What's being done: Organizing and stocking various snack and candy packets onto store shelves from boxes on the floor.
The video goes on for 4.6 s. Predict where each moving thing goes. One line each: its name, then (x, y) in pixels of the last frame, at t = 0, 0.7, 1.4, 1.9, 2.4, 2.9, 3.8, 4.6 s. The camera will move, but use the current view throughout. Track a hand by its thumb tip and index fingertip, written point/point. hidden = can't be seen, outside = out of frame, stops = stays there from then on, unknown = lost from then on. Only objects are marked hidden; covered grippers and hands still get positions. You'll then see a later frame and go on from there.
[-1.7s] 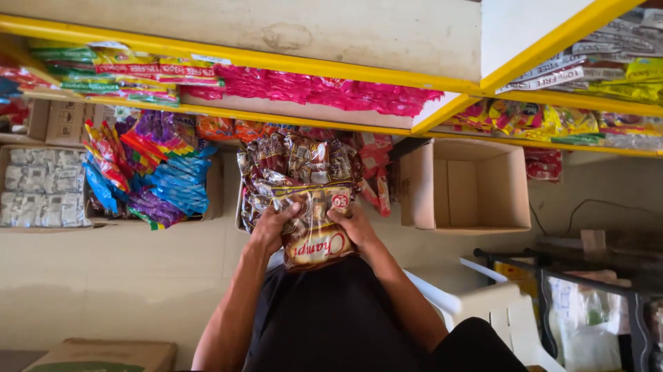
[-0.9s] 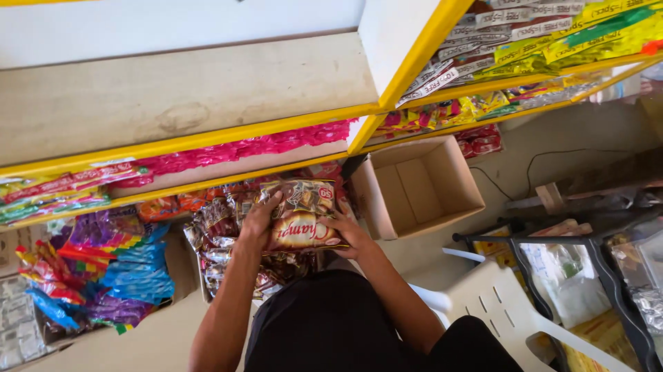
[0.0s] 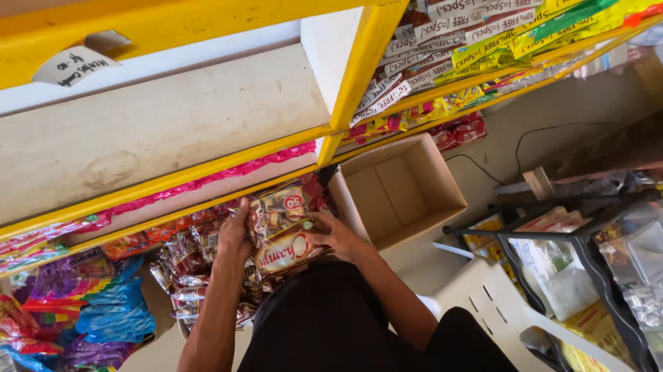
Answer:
brown Champi candy bag: (282, 229) (275, 145) (278, 111) (279, 105) (275, 103) (245, 121) (271, 102) (291, 115)
left hand: (245, 202)/(249, 207) (260, 150)/(251, 142) (276, 149)/(269, 127) (274, 131)/(269, 115) (260, 134)/(262, 126) (227, 122)/(213, 114) (294, 118)/(269, 93) (282, 115)/(269, 106)
right hand: (307, 241)/(300, 220) (318, 163)/(320, 143) (306, 152)/(315, 138) (308, 152)/(312, 135) (310, 160)/(309, 145) (331, 176)/(331, 165) (335, 196)/(327, 190) (290, 142)/(298, 120)

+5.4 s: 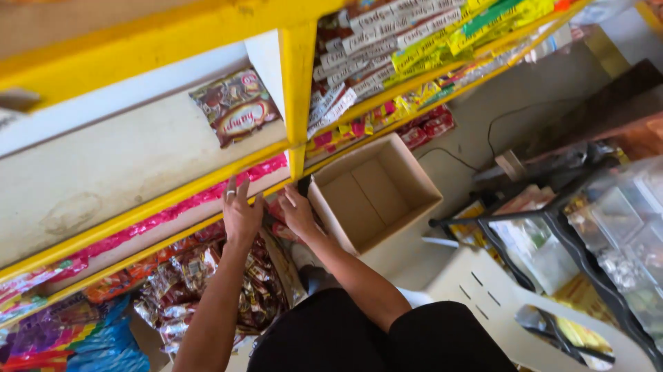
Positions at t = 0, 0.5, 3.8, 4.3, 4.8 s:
left hand: (261, 195)/(246, 179) (260, 311)/(253, 308) outside outside outside
right hand: (282, 200)/(287, 184) (372, 319)/(378, 314) unknown

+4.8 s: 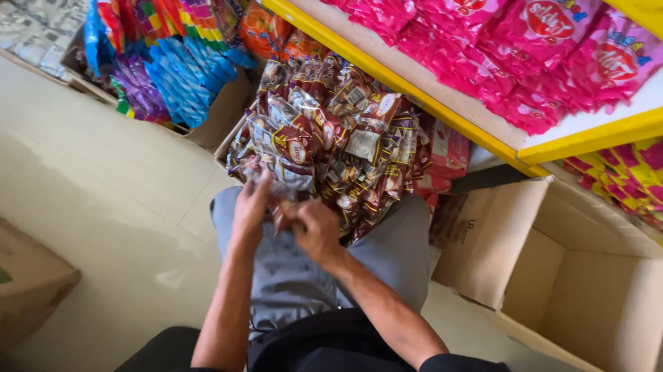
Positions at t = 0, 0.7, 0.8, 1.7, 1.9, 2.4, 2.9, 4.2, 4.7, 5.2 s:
brown Champi candy bag: (278, 194) (339, 217) (343, 218) (383, 198) (387, 209) (403, 231) (405, 222) outside outside outside
left hand: (265, 174)/(271, 174) (334, 207)/(335, 199) (341, 200)/(347, 191) (369, 198)/(374, 190) (376, 221)/(378, 213) (385, 246)/(389, 230) (380, 222)/(387, 216) outside outside outside
right hand: (293, 218)/(300, 209) (359, 234)/(359, 213) (371, 233)/(363, 213) (407, 231)/(402, 198) (408, 231)/(414, 208) (433, 217)/(432, 208) (425, 262)/(422, 232) outside outside outside

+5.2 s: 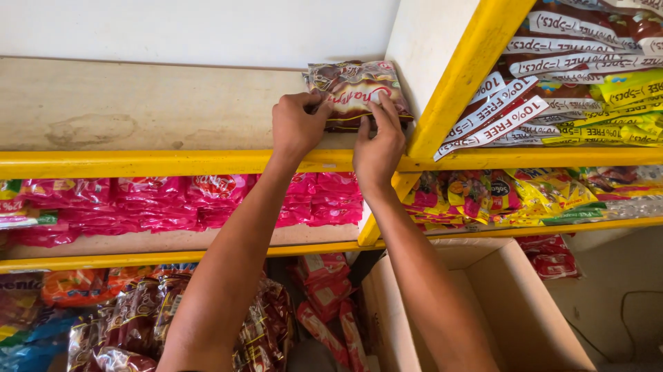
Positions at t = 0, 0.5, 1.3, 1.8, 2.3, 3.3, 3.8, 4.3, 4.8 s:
left hand: (328, 103)/(318, 98) (313, 134)/(306, 113) (162, 326)/(154, 315) outside outside outside outside outside outside
right hand: (365, 120)/(370, 101) (343, 143)/(351, 125) (194, 333)/(194, 316) outside outside outside outside outside outside

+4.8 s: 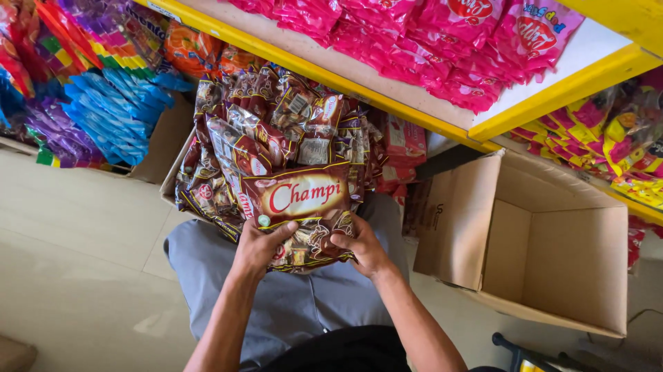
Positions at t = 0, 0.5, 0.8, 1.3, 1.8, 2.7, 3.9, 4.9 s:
brown Champi candy bag: (300, 215) (310, 206) (314, 205) (307, 223) (307, 216) (420, 143) (528, 92) outside
left hand: (295, 225)/(294, 209) (287, 231)/(290, 222) (295, 235)/(295, 216) (293, 240)/(292, 218) (287, 225)/(290, 210) (354, 166)/(357, 137) (450, 96)/(460, 77) outside
right hand: (331, 237)/(326, 216) (339, 230)/(335, 210) (343, 228)/(340, 211) (332, 257)/(331, 241) (337, 240)/(332, 224) (446, 200)/(459, 164) (517, 157)/(517, 134) outside

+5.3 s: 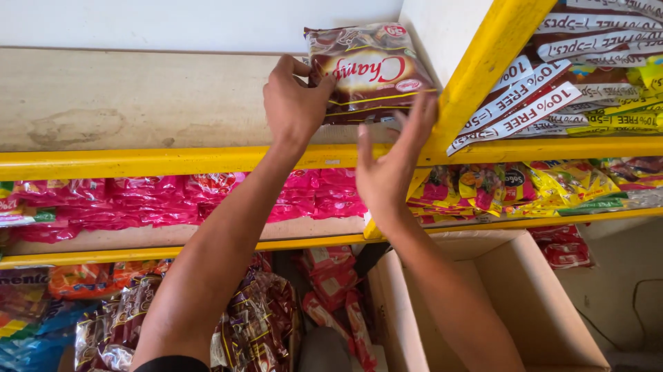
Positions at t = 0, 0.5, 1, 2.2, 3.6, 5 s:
left hand: (332, 79)/(310, 79) (323, 81)/(321, 49) (319, 61)/(303, 51) (184, 286)/(172, 270) outside outside
right hand: (368, 127)/(430, 93) (351, 135)/(365, 85) (349, 135)/(370, 85) (265, 292)/(269, 267) outside outside

